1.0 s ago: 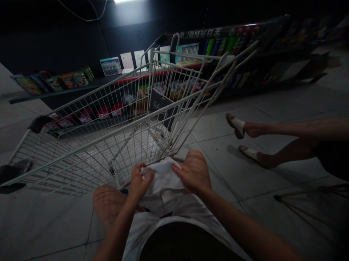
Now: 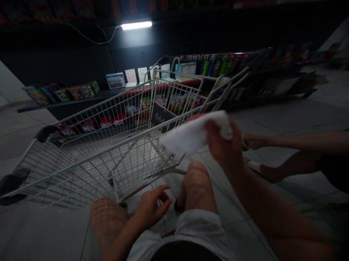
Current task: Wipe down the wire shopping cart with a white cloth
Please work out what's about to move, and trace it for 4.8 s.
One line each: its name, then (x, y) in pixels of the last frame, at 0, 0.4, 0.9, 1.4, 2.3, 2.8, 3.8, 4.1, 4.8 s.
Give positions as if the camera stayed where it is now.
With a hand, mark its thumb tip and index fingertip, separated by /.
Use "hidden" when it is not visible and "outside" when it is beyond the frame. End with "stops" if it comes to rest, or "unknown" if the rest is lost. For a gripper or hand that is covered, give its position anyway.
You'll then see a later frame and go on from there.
white cloth: (163, 159) (164, 130) (154, 131) (167, 127) (165, 120) (168, 136) (146, 142) (142, 104) (225, 82)
wire shopping cart: (141, 141) (141, 141) (137, 137) (136, 138) (136, 138) (134, 138) (132, 138) (132, 138) (142, 133)
left hand: (170, 200)/(172, 189) (135, 150)/(134, 147) (135, 145)/(124, 148) (126, 151)/(114, 155) (124, 150)/(115, 155) (130, 147)/(121, 151) (129, 147)/(123, 148) (128, 148)/(119, 152) (155, 139)/(146, 134)

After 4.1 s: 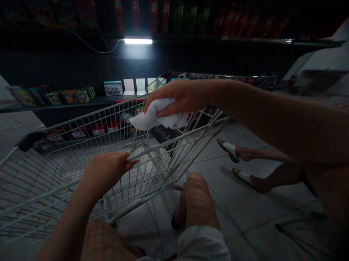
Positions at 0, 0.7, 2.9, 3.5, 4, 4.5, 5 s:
white cloth: (157, 115) (236, 100) (163, 167) (154, 178) (178, 117) (175, 112) (187, 110)
wire shopping cart: (136, 149) (154, 143) (140, 143) (131, 147) stops
left hand: (136, 162)/(123, 166) (167, 152)/(155, 146) (177, 126)/(170, 126) (167, 126)/(161, 127) (165, 126)/(159, 128) (166, 129)/(158, 130) (156, 139)/(149, 140)
right hand: (156, 116)/(146, 114) (233, 120)/(232, 102) (167, 183)/(162, 176) (160, 182)/(151, 178) (179, 131)/(177, 115) (183, 123)/(177, 110) (195, 122)/(190, 111)

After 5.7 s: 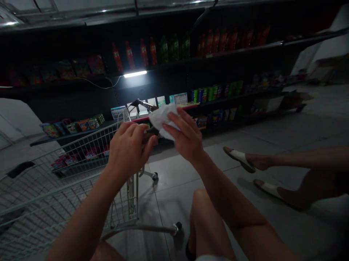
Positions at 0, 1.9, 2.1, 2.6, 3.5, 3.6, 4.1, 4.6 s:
white cloth: (164, 120) hidden (99, 163) (117, 148) (149, 128) (161, 126) (173, 118) (176, 120)
wire shopping cart: (101, 174) hidden hidden hidden (136, 150) (137, 149) (140, 147) (140, 150)
right hand: (175, 131)/(162, 123) (86, 188)/(73, 188) (111, 161)/(101, 161) (125, 149)/(116, 150) (158, 136)/(149, 130) (168, 132)/(159, 125) (174, 125)/(168, 112) (175, 120)/(167, 107)

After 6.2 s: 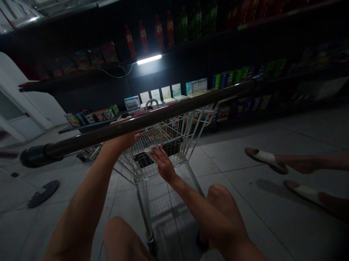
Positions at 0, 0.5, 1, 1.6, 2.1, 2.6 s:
white cloth: (151, 152) (144, 161) (158, 165) (172, 140) (184, 121) (197, 113)
wire shopping cart: (153, 141) (154, 141) (155, 140) (160, 139) stops
right hand: (159, 160)/(150, 152) (149, 168)/(141, 166) (164, 168)/(156, 164) (174, 150)/(167, 142) (186, 135)/(182, 123) (195, 126)/(194, 112)

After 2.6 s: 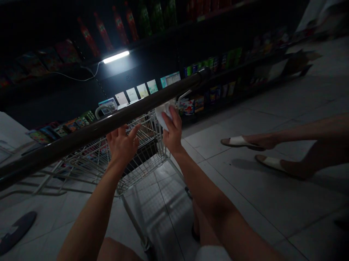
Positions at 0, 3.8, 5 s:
left hand: (136, 136)/(138, 126) (128, 169)/(130, 162) (131, 170)/(131, 166)

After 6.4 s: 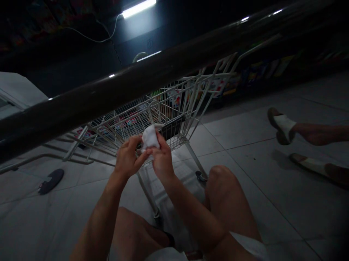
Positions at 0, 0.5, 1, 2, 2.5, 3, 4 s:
white cloth: (151, 137) (140, 141) (144, 141) (212, 80) (214, 76) (226, 99) (230, 64)
wire shopping cart: (150, 123) (150, 123) (147, 124) (148, 124) (140, 127) (130, 133) (116, 132)
left hand: (147, 149)/(143, 142) (116, 139)/(115, 137) (132, 118)/(131, 104) (152, 94)/(141, 99) (131, 101)/(120, 109) (112, 118)/(105, 111) (172, 108)/(164, 105)
right hand: (149, 145)/(149, 130) (147, 153)/(137, 139) (148, 154)/(137, 144) (204, 99)/(205, 78) (208, 96)/(204, 72) (231, 107)/(249, 67) unknown

